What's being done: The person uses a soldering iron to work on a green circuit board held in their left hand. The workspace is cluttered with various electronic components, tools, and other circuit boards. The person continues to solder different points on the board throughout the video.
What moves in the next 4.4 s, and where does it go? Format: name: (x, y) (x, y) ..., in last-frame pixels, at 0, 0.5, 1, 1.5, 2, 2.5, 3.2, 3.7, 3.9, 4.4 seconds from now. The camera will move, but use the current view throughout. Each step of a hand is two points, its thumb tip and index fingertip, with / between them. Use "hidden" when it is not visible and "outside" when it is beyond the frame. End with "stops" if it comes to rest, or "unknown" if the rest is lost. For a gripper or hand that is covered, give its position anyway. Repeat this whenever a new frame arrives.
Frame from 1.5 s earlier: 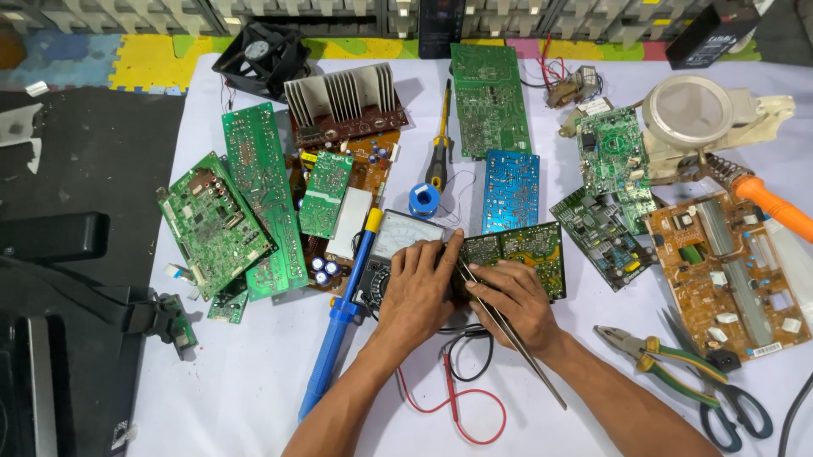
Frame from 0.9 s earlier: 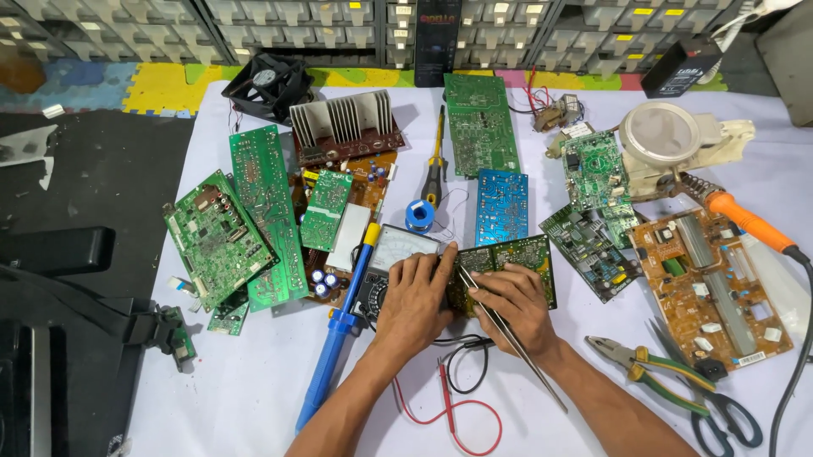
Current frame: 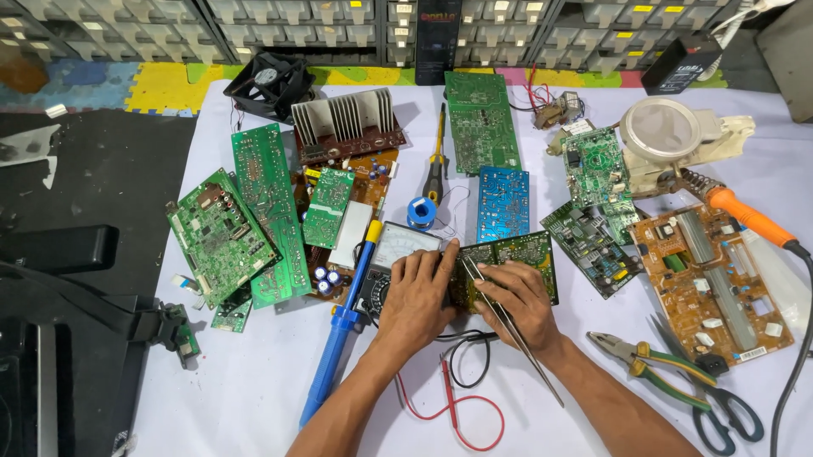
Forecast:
right hand: (477, 300)/(473, 282) (469, 306)/(464, 289) (472, 303)/(470, 287) (465, 305)/(463, 286) (463, 308)/(458, 290) (465, 303)/(462, 285) (464, 306)/(457, 287) (461, 314)/(452, 297) (461, 310)/(456, 293) (471, 296)/(468, 275)

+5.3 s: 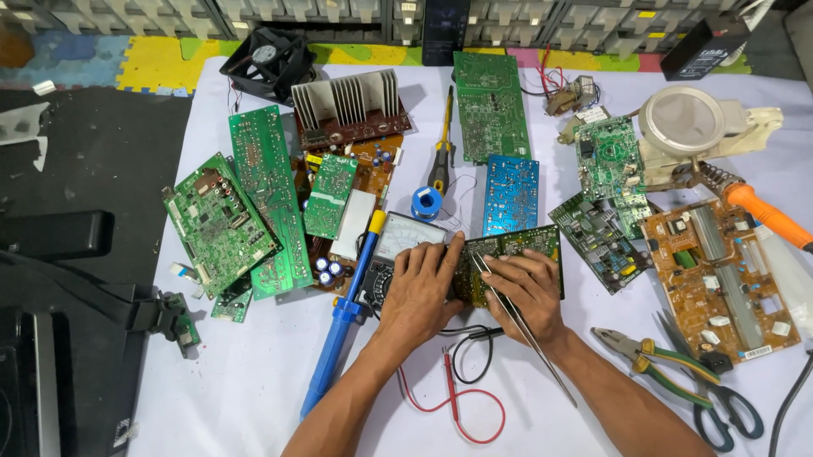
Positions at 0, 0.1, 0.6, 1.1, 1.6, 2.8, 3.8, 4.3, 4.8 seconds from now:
right hand: (486, 290)/(479, 274) (486, 292)/(478, 276) (491, 289)/(488, 275) (488, 293)/(481, 276) (485, 294)/(480, 276) (482, 299)/(477, 281) (477, 303)/(471, 286) (479, 300)/(475, 283) (473, 302)/(470, 282)

